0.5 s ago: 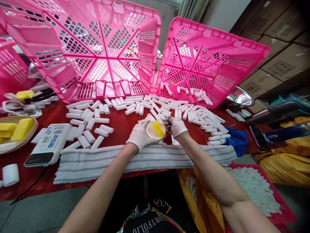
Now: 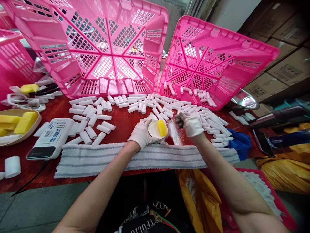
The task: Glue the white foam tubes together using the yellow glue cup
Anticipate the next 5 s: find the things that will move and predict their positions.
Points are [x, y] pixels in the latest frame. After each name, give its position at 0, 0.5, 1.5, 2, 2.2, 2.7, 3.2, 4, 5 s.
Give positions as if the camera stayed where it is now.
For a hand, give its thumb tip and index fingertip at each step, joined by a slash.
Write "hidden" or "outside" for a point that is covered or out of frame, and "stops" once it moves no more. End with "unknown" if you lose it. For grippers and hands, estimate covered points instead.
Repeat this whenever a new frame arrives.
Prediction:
slim white tube: hidden hidden hidden hidden hidden [184, 127] [162, 129] [162, 134] [167, 136]
wide white tube: [103, 129] [103, 129] [103, 129] [103, 129] [103, 129] [104, 129] [104, 130] hidden [153, 137]
left hand: [162, 139]/[153, 119] [161, 140]/[152, 120] [163, 137]/[154, 120] [158, 142]/[153, 122] [156, 145]/[154, 124] [106, 128]/[106, 123] [109, 132]/[100, 127] unknown
right hand: [177, 114]/[174, 119] [170, 121]/[169, 125] [159, 114]/[159, 119] unknown

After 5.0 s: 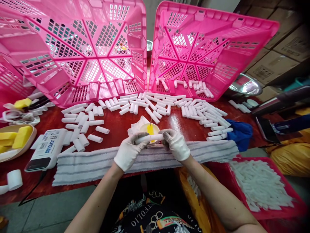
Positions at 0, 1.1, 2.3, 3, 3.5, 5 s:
slim white tube: [157, 137] [195, 164] hidden hidden hidden hidden
wide white tube: [143, 139] [185, 160] hidden hidden hidden hidden
slim white tube: hidden hidden [175, 111] [154, 131] [154, 133] [168, 157]
wide white tube: [95, 138] [95, 138] [104, 135] [121, 136] [131, 135] [159, 158]
left hand: [149, 141]/[147, 135] [188, 152]/[184, 160] [106, 135]/[107, 131] [128, 134]/[123, 130] [138, 132]/[137, 133] [157, 148]/[159, 154]
right hand: [163, 132]/[160, 133] [202, 152]/[194, 162] [173, 113]/[177, 113] [157, 131]/[157, 129] [158, 134]/[156, 131] [172, 147]/[170, 155]

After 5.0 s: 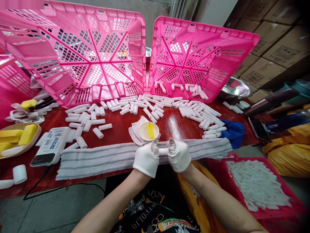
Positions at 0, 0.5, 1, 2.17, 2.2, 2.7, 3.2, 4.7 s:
slim white tube: hidden hidden hidden [152, 130] [153, 130] [153, 133] [153, 138] hidden
wide white tube: [105, 127] [105, 127] [111, 123] [131, 133] [130, 133] [129, 132] [132, 133] hidden
left hand: [155, 142]/[157, 150] [103, 135]/[110, 130] [112, 131]/[111, 128] [134, 135]/[133, 130] [134, 134]/[132, 130] [135, 132]/[132, 128] [138, 134]/[134, 130] [117, 123]/[112, 116]

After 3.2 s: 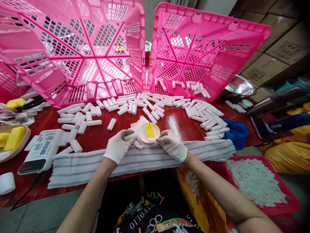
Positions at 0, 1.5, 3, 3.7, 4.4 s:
slim white tube: hidden hidden [154, 129] [156, 135] [161, 137]
wide white tube: [111, 124] [112, 123] [133, 131] [133, 131] [141, 140]
left hand: [138, 137]/[133, 132] [115, 124]/[110, 117] [137, 132]/[135, 128] [137, 131]/[135, 128] [147, 141]/[143, 136]

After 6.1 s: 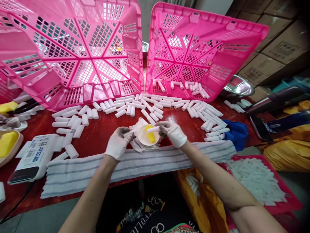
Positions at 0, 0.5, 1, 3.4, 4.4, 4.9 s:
slim white tube: [154, 129] [152, 134] [155, 137] hidden hidden hidden
wide white tube: hidden hidden hidden hidden [108, 135] [132, 132]
right hand: [161, 126]/[158, 124] [156, 134]/[154, 133] [158, 138]/[155, 134] unknown

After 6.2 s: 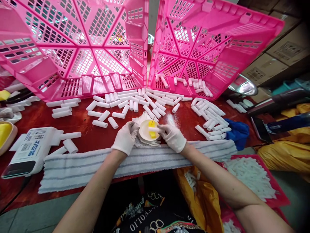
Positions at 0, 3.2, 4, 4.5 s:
slim white tube: hidden [182, 129] [154, 129] [155, 134]
wide white tube: [100, 124] [119, 129] [135, 128] [136, 129]
left hand: [138, 127]/[136, 123] [124, 130]/[121, 124] [138, 129]/[136, 124] [139, 130]/[136, 126]
right hand: [159, 130]/[157, 126] [186, 121]/[187, 124] [157, 131]/[155, 129] [158, 136]/[156, 131]

